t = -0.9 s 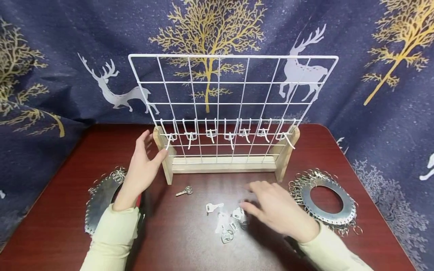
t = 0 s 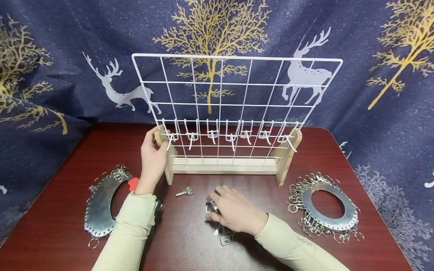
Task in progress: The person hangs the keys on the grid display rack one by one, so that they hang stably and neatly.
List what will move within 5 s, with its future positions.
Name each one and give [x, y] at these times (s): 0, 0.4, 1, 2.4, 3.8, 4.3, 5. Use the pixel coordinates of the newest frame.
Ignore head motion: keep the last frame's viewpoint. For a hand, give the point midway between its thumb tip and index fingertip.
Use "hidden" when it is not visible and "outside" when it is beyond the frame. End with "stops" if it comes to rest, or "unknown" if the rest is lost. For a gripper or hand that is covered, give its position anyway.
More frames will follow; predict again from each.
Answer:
right hand: [206, 210] [205, 212] [196, 201] [187, 197] [187, 186] [186, 189] [187, 182]

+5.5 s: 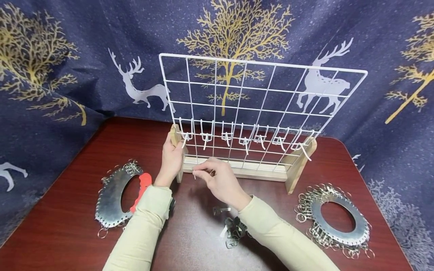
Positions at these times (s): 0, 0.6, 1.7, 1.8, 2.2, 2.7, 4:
small silver key: [195, 175] [187, 163] [184, 158] [184, 158] [184, 156] [184, 155] [186, 147]
right hand: [192, 172] [186, 161] [185, 152] [185, 151] [185, 150] [185, 150] [211, 212]

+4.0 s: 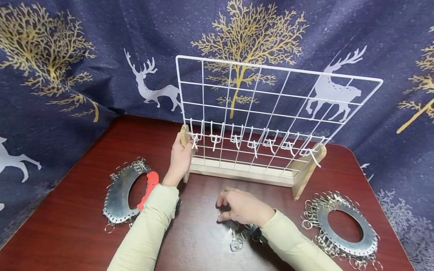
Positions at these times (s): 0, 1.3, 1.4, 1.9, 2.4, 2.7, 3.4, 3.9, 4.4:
silver key with open head: [224, 210] [222, 212] [221, 212] [216, 208] [214, 208] [213, 199] [218, 169] [218, 165] [215, 164]
right hand: [217, 214] [220, 214] [219, 213] [214, 210] [212, 203] [213, 193] [221, 167] [221, 161] [218, 159]

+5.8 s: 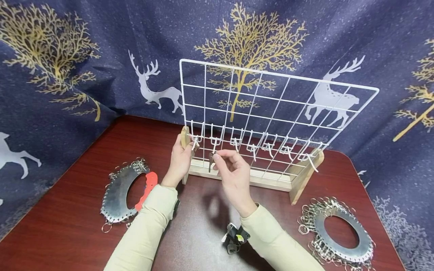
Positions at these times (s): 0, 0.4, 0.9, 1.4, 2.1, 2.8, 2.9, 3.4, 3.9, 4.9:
silver key with open head: [212, 161] [212, 160] [214, 151] stops
silver key with open head: [228, 233] [228, 233] [228, 233] [228, 233] [228, 233] [229, 229] [229, 229] [227, 227] [229, 224] [222, 208]
right hand: [214, 156] [215, 156] [218, 161] [217, 187] [223, 218] [224, 225] [225, 226] [227, 226] [229, 224] [223, 207]

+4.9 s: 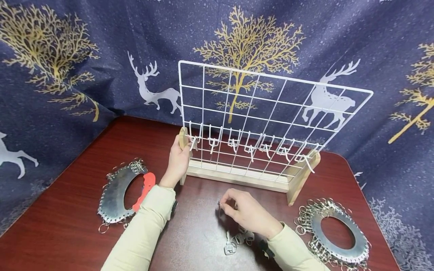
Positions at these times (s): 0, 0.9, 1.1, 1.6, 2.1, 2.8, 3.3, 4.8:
silver key with open head: [220, 208] [226, 176] [226, 174] [233, 165] [233, 163] [234, 160] [234, 159] [234, 152]
right hand: [220, 207] [227, 174] [228, 171] [236, 162] [237, 157] [237, 155] [237, 156] [227, 187]

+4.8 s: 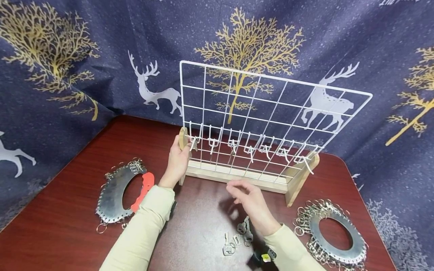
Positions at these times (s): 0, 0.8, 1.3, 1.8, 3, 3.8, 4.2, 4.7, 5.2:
silver key with broad head: [228, 245] [228, 245] [226, 243] [222, 240] [224, 238] [225, 242] [232, 252] [230, 248] [220, 233]
right hand: [226, 188] [222, 238] [220, 244] [219, 241] [221, 239] [223, 242] [230, 244] [230, 237] [219, 228]

